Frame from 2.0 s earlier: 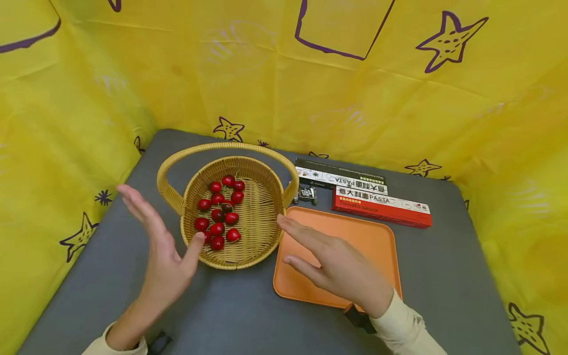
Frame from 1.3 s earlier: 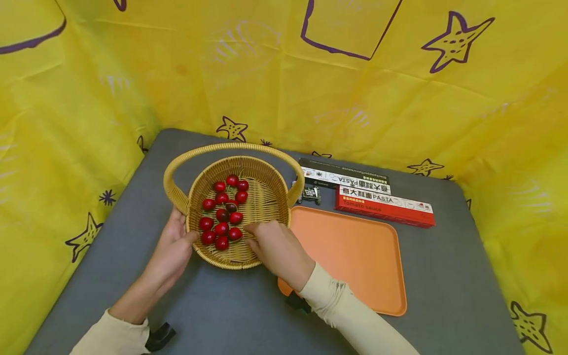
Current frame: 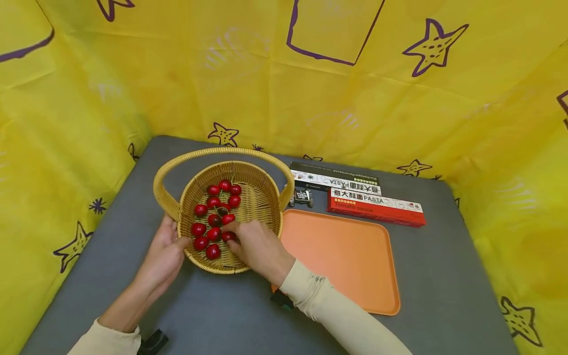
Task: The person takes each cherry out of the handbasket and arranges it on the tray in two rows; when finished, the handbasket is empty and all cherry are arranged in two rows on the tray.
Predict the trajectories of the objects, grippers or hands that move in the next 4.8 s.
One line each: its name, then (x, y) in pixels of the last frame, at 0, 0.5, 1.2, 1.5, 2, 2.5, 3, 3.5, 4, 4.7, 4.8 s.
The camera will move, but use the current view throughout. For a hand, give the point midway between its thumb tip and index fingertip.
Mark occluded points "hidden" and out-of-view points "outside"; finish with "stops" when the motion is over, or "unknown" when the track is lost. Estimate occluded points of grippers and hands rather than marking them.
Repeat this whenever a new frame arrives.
red cherry: (228, 237) (273, 233) (293, 224) stops
right hand: (220, 238) (268, 239) (288, 228) (284, 232) (285, 229) (277, 222) (217, 244) (224, 220) (223, 220) stops

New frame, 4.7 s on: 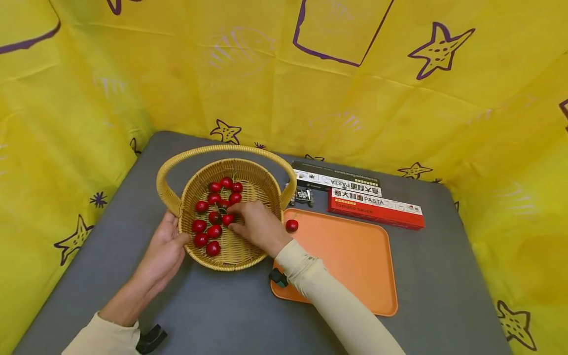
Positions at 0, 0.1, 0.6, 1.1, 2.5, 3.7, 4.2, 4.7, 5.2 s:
red cherry: (228, 219) (228, 219) (227, 216) (269, 216) (311, 228) stops
right hand: (223, 221) (223, 222) (222, 216) (264, 219) (307, 230) (313, 218) (260, 214) (216, 232) (205, 249)

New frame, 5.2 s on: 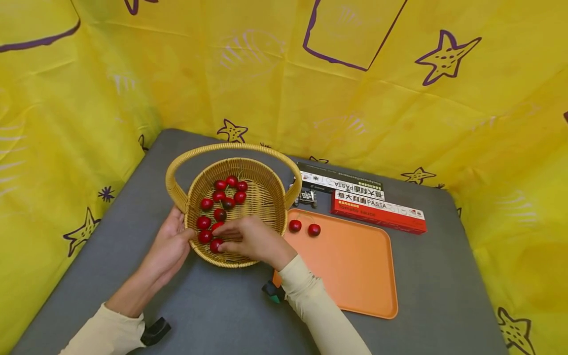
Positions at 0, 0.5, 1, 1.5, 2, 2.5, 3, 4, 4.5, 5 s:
red cherry: (216, 246) (215, 246) (224, 231) (306, 211) (331, 221) (331, 228) stops
right hand: (210, 245) (207, 249) (218, 234) (303, 215) (328, 222) (328, 230) (325, 232) (329, 225) (289, 220) (224, 223)

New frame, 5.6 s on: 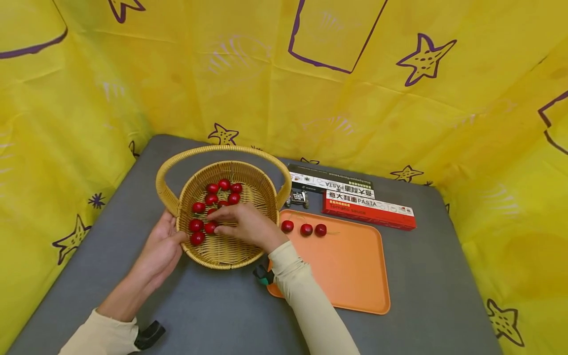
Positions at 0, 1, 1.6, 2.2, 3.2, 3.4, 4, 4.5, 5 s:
red cherry: (210, 228) (211, 226) (239, 215) (334, 214) (338, 235) stops
right hand: (205, 228) (205, 229) (236, 220) (333, 217) (337, 237) (336, 237) (336, 239) (340, 236) (319, 215)

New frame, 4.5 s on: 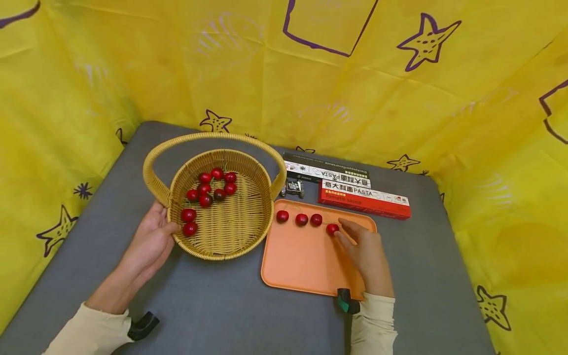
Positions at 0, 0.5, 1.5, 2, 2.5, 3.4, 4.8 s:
red cherry: (190, 229) (190, 229) (190, 229) (188, 229) (190, 230) (217, 211) (350, 226)
right hand: (335, 228) (314, 207) (187, 221) (183, 229) (182, 232) (216, 216) (351, 231)

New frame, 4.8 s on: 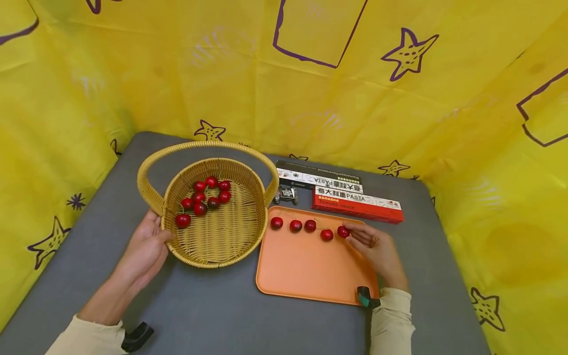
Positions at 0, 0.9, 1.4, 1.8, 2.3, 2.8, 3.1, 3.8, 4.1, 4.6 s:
right hand: (344, 235) (339, 237) (338, 217) (300, 207) (203, 209) (178, 221) (181, 222) (181, 226) (178, 225) (173, 228)

